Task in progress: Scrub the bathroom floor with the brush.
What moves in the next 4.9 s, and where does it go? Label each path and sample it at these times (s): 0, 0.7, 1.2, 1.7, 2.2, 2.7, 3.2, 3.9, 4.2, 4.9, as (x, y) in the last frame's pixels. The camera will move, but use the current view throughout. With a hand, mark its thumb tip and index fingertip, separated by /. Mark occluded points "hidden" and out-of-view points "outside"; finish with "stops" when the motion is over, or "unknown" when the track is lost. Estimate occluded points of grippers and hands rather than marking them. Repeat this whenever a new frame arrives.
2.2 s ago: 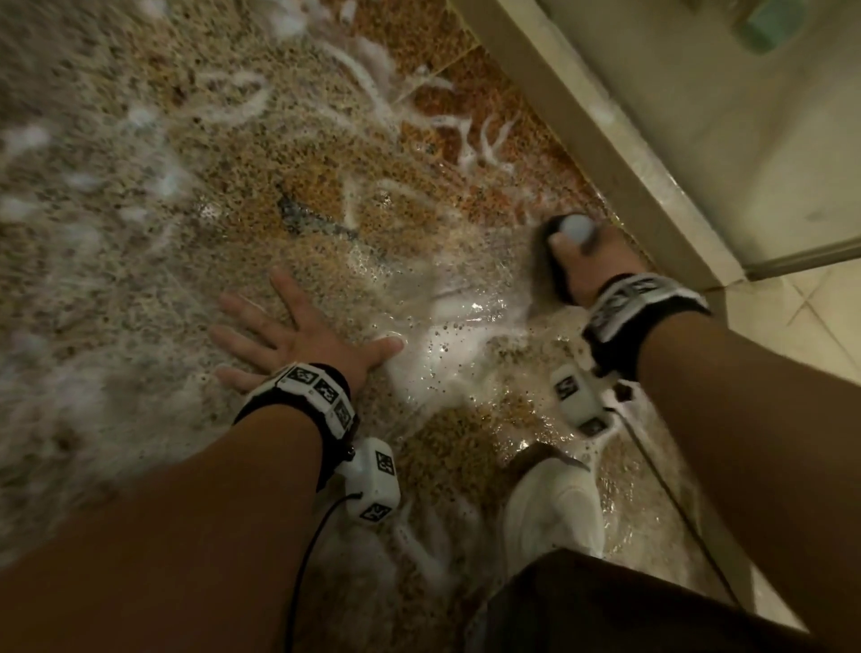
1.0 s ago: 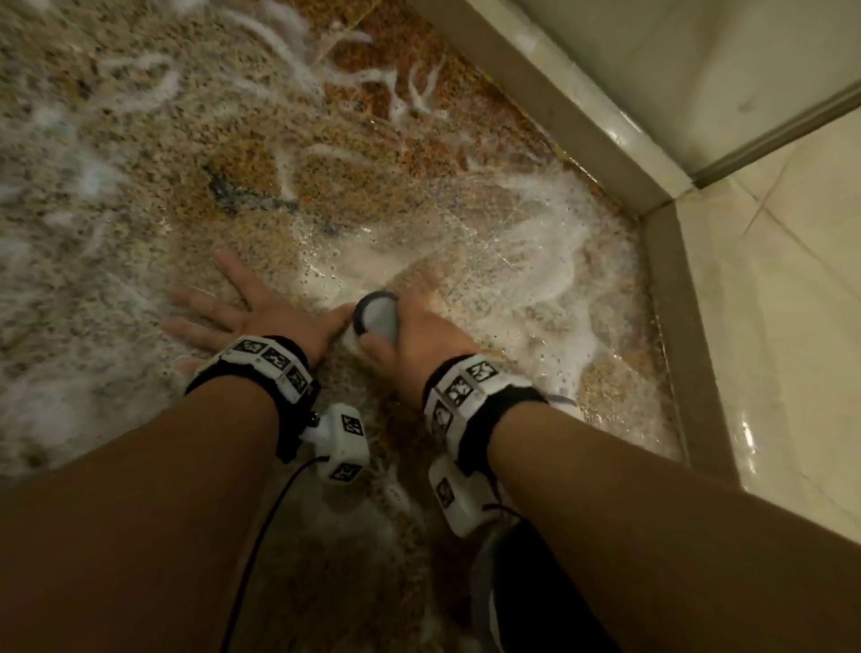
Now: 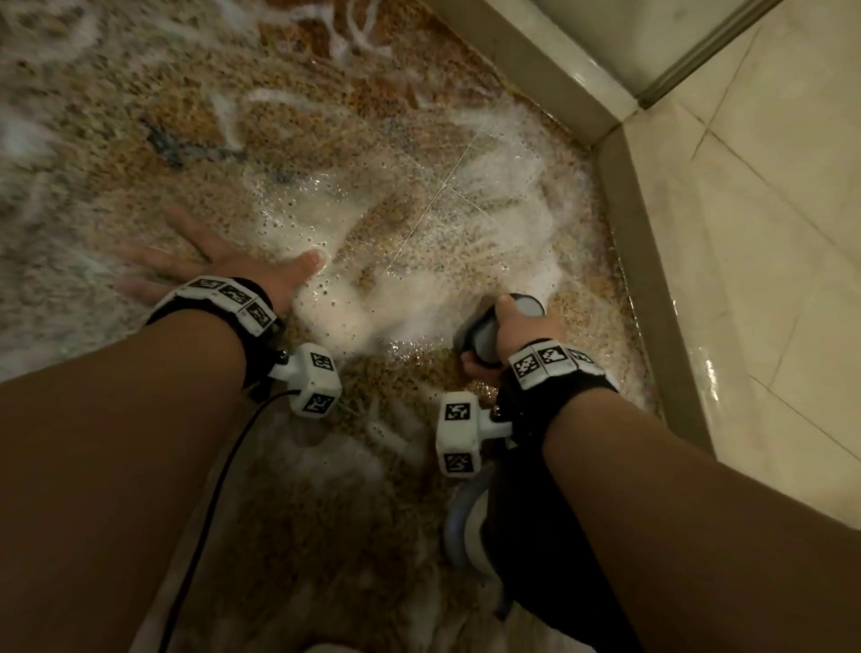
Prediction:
black and gray scrub brush: (500, 327) (473, 294) (465, 204) (467, 139) (440, 106) outside (432, 57) (425, 63) outside (259, 139)
left hand: (329, 257)/(174, 212) (329, 262)/(172, 214) (327, 258)/(168, 212) (328, 247)/(163, 212) (327, 245)/(158, 209) (328, 240)/(156, 205) (330, 242)/(161, 202) (269, 233)/(106, 196) (287, 212)/(104, 190) (289, 211)/(104, 177)
right hand: (493, 299)/(503, 339) (455, 267)/(483, 298) (440, 189)/(483, 192) (441, 116)/(484, 119) (416, 86)/(452, 78) outside (410, 51)/(430, 25) (405, 54)/(429, 43) outside (245, 134)/(266, 108)

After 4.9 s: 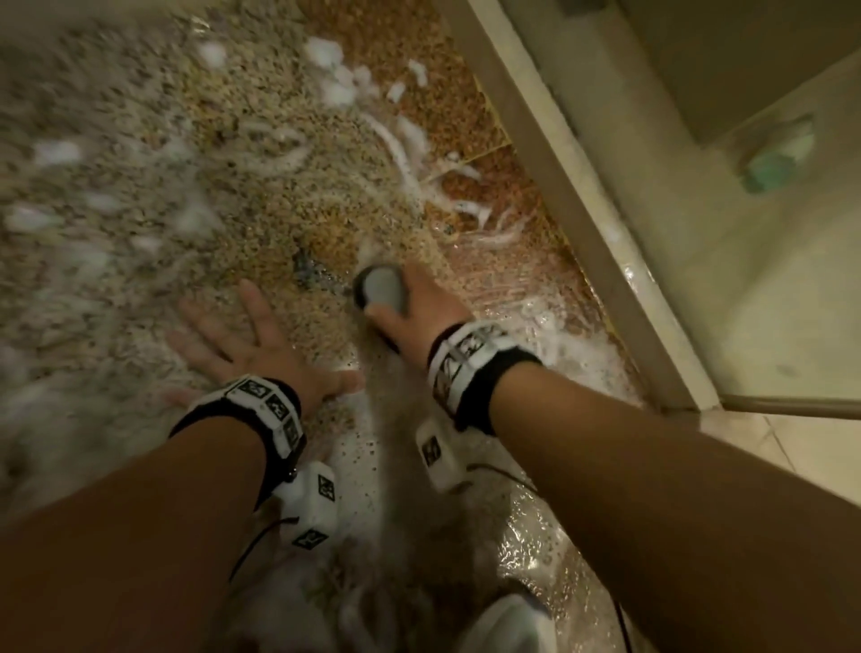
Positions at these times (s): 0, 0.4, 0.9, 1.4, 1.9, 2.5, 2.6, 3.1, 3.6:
black and gray scrub brush: (383, 299) (525, 248) (526, 230) (595, 326) (592, 322) (556, 259) (535, 230) (519, 190) (552, 265)
right hand: (376, 297)/(401, 273) (503, 228)/(526, 243) (520, 207)/(547, 226) (571, 324)/(584, 320) (581, 344)/(597, 319) (530, 265)/(532, 264) (511, 226)/(511, 228) (504, 187)/(514, 193) (529, 292)/(536, 300)

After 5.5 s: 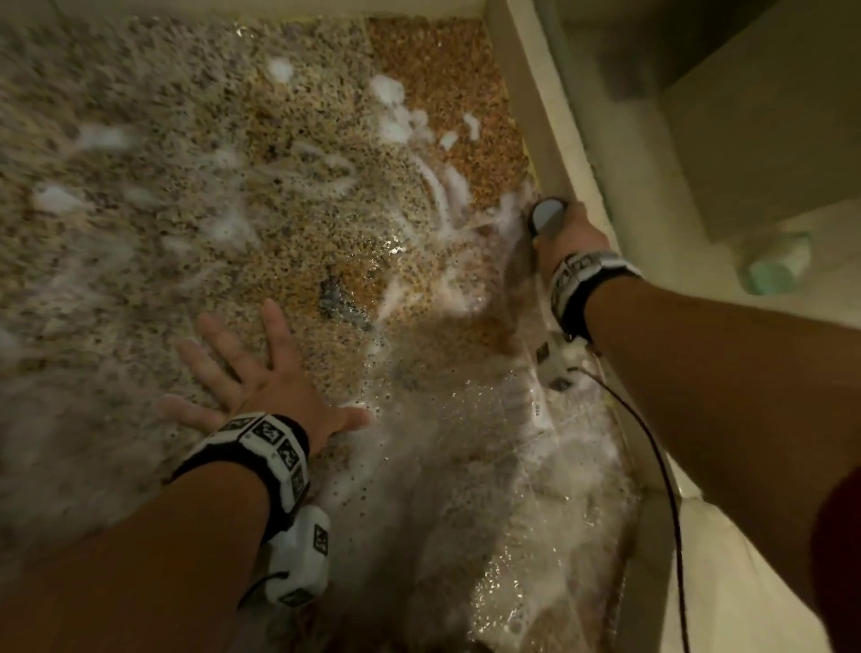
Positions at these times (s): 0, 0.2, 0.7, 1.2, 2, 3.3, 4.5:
black and gray scrub brush: (549, 225) (578, 313) (531, 178) (530, 193) (576, 337) (401, 276) (451, 371)
right hand: (542, 241)/(564, 224) (564, 321)/(597, 306) (518, 189)/(554, 147) (543, 210)/(544, 166) (576, 329)/(608, 311) (402, 287)/(409, 234) (456, 380)/(466, 331)

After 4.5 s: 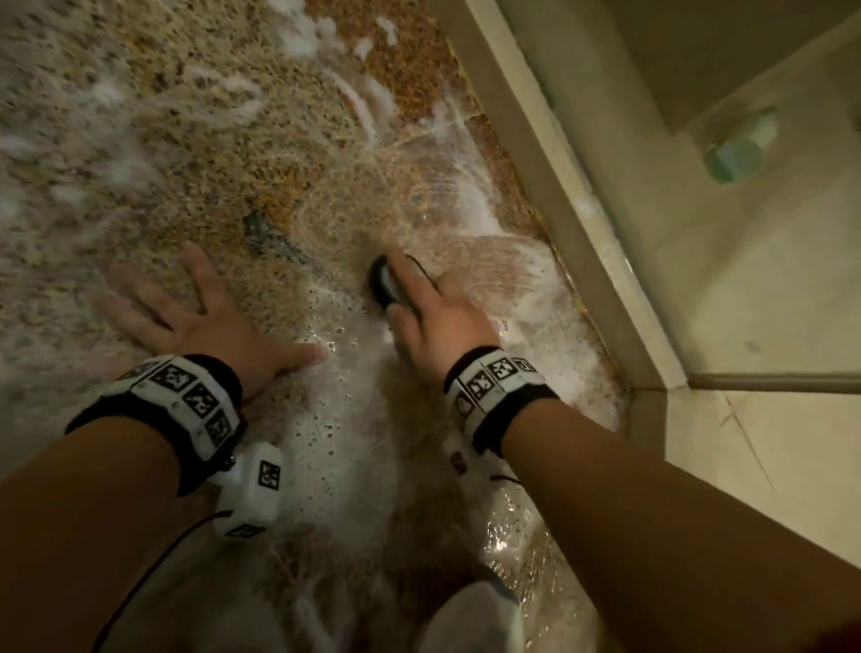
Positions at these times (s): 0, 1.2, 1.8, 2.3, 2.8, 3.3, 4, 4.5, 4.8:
black and gray scrub brush: (397, 287) (146, 408) (90, 502) (109, 495) (226, 306) (230, 266) outside outside outside
left hand: (336, 351)/(188, 247) (117, 456)/outside (50, 543)/outside (2, 607)/outside outside outside outside outside outside
right hand: (403, 295)/(406, 242) (165, 430)/(103, 377) (82, 529)/(62, 441) (80, 520)/(92, 432) (198, 312)/(229, 242) (212, 268)/(228, 194) outside outside outside

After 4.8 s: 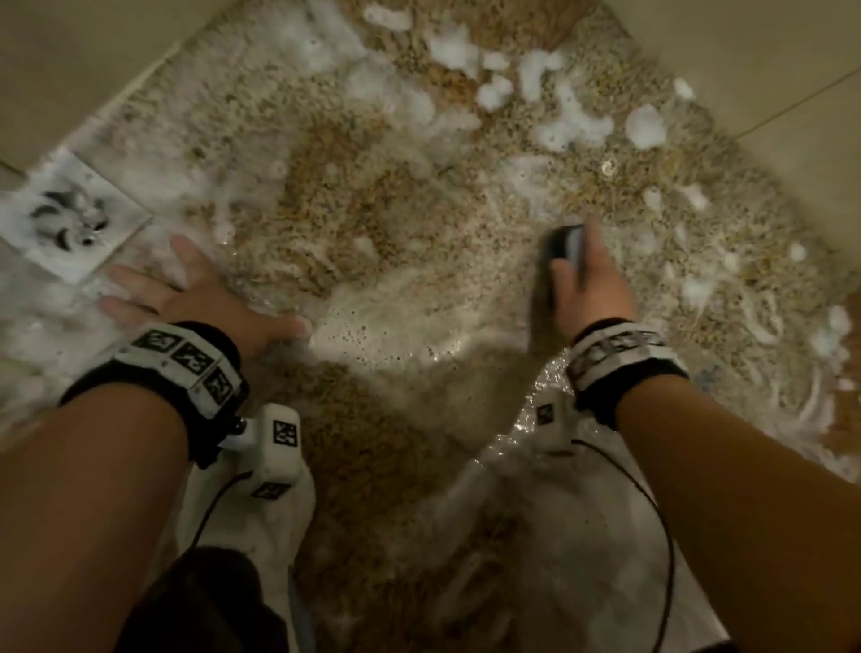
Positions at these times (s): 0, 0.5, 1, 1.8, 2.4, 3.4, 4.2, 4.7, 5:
black and gray scrub brush: (565, 259) (380, 295) (314, 261) (395, 157) (414, 107) (262, 133) (278, 108) (207, 76) (229, 58)
left hand: (310, 331)/(179, 239) (306, 327)/(173, 237) (300, 318)/(171, 236) (307, 321)/(169, 236) (254, 286)/(85, 226) (254, 271)/(72, 233) (257, 273)/(68, 237) (257, 270)/(60, 233) (256, 269)/(56, 230)
right hand: (563, 256)/(600, 213) (383, 309)/(376, 242) (305, 283)/(302, 212) (390, 158)/(403, 97) (401, 98)/(421, 45) (252, 147)/(246, 75) (266, 123)/(263, 50) (197, 94)/(193, 22) (214, 60)/outside

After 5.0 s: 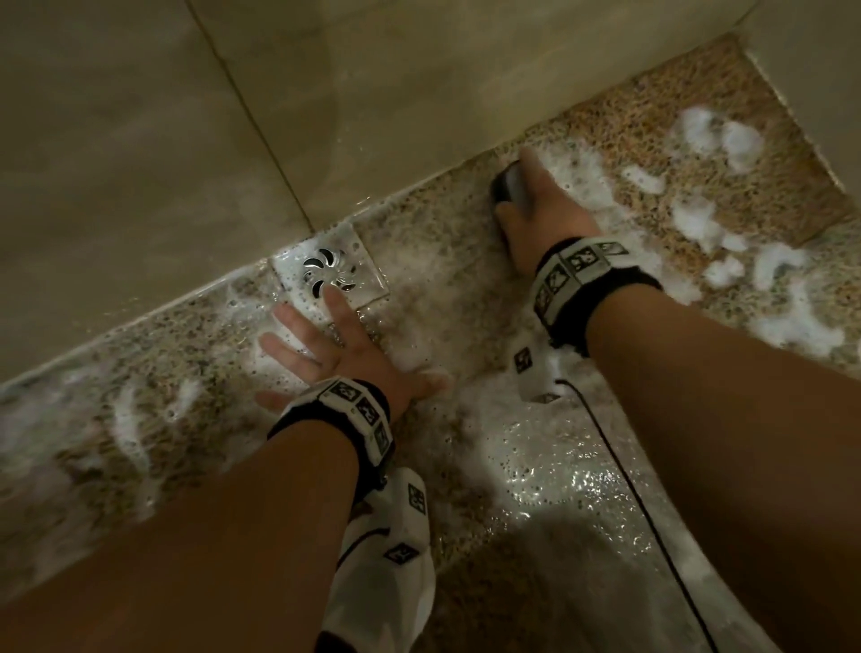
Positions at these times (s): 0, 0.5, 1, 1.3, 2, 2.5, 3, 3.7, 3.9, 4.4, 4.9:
black and gray scrub brush: (513, 195) (498, 165) (389, 221) (529, 156) (523, 214) (848, 450) (794, 404) outside outside outside outside
left hand: (459, 372)/(323, 288) (456, 371)/(321, 290) (457, 370)/(324, 286) (458, 372)/(324, 286) (460, 370)/(327, 284) (457, 383)/(333, 289) (586, 372)/(477, 281) (765, 533)/(724, 385) (791, 548)/(722, 374) (767, 544)/(727, 381) (833, 597)/(775, 438)
right hand: (504, 197)/(521, 147) (491, 174)/(505, 134) (401, 246)/(368, 205) (532, 171)/(527, 128) (523, 231)/(534, 177) (851, 438)/outside (792, 405)/(846, 371) outside outside outside outside

